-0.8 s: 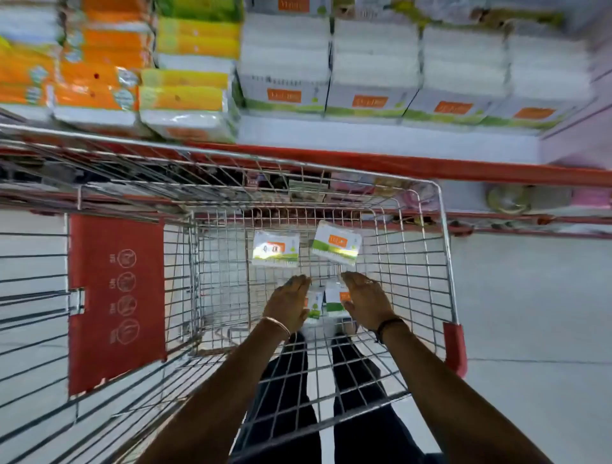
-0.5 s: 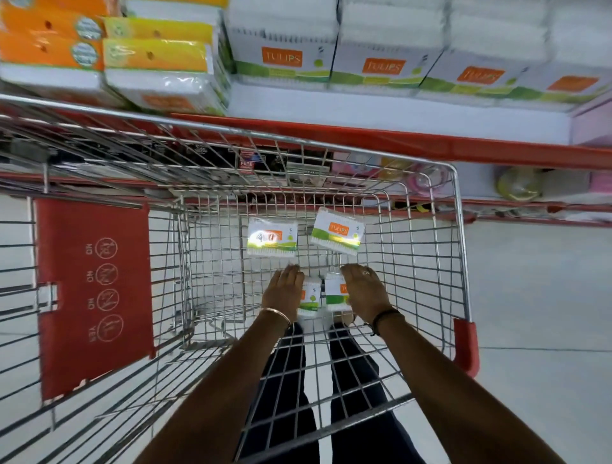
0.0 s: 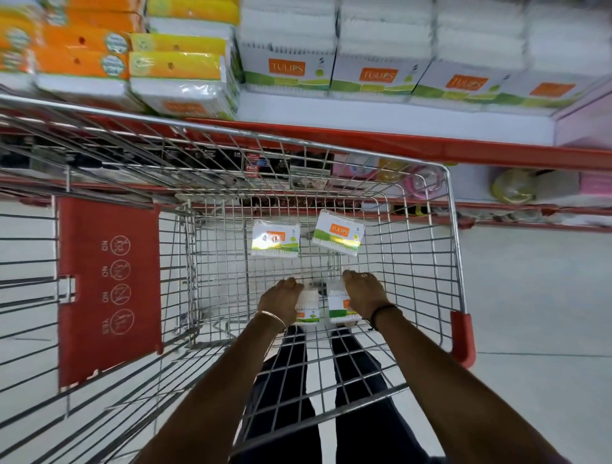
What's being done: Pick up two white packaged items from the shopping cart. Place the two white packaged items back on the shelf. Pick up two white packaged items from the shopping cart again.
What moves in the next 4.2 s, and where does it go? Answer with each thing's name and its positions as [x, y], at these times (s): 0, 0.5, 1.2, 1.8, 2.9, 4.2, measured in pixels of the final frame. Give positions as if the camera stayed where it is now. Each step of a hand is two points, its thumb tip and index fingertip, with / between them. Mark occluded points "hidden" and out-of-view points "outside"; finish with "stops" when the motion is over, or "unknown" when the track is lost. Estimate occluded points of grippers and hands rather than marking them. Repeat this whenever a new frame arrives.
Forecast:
white Tulips pack: [303, 305] [297, 270] [313, 76] [300, 88] [284, 82] [284, 82]
white Tulips pack: [342, 301] [358, 270] [413, 72] [368, 89] [380, 93] [380, 93]
white Tulips pack: [275, 239] [275, 239] [275, 239] [275, 239] [284, 235] [300, 234]
white Tulips pack: [338, 233] [338, 233] [338, 233] [338, 233] [335, 230] [356, 239]
left hand: [294, 310]/[302, 283] [283, 280]/[293, 245] [281, 105]/[300, 25] [277, 104]/[297, 46] [281, 236]/[286, 217] [285, 245]/[292, 215]
right hand: [355, 296]/[348, 273] [374, 277]/[360, 243] [427, 92]/[427, 16] [390, 106]/[375, 54] [343, 228]/[344, 206] [375, 246]/[363, 211]

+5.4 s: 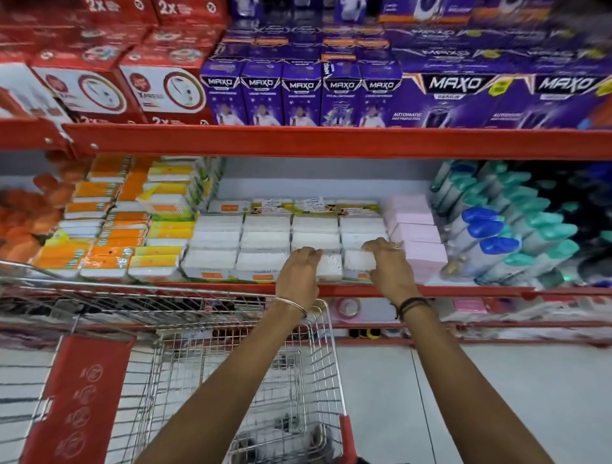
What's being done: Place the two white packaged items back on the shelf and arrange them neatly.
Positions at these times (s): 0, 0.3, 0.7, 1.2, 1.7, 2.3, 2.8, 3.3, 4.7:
white Tulips pack: [261, 267] [261, 267] [261, 267] [261, 267] [261, 267] [262, 264] [261, 260] [245, 259] [245, 259]
white Tulips pack: [323, 265] [323, 265] [318, 264] [316, 261] [316, 261] [307, 260] stops
left hand: [305, 277]/[318, 245] [304, 276]/[320, 247] [312, 269]/[298, 261] [320, 258]/[310, 269] [305, 252]/[305, 270] [212, 258]/[216, 268] [210, 256]/[209, 268] [215, 231]/[211, 223] [297, 249]/[291, 225]
right hand: [380, 272]/[365, 247] [382, 274]/[361, 251] [366, 269]/[367, 275] [363, 263]/[365, 263] [354, 259]/[353, 270] [258, 264]/[262, 267] [259, 258]/[263, 263] [255, 231]/[268, 228] [321, 236]/[334, 220]

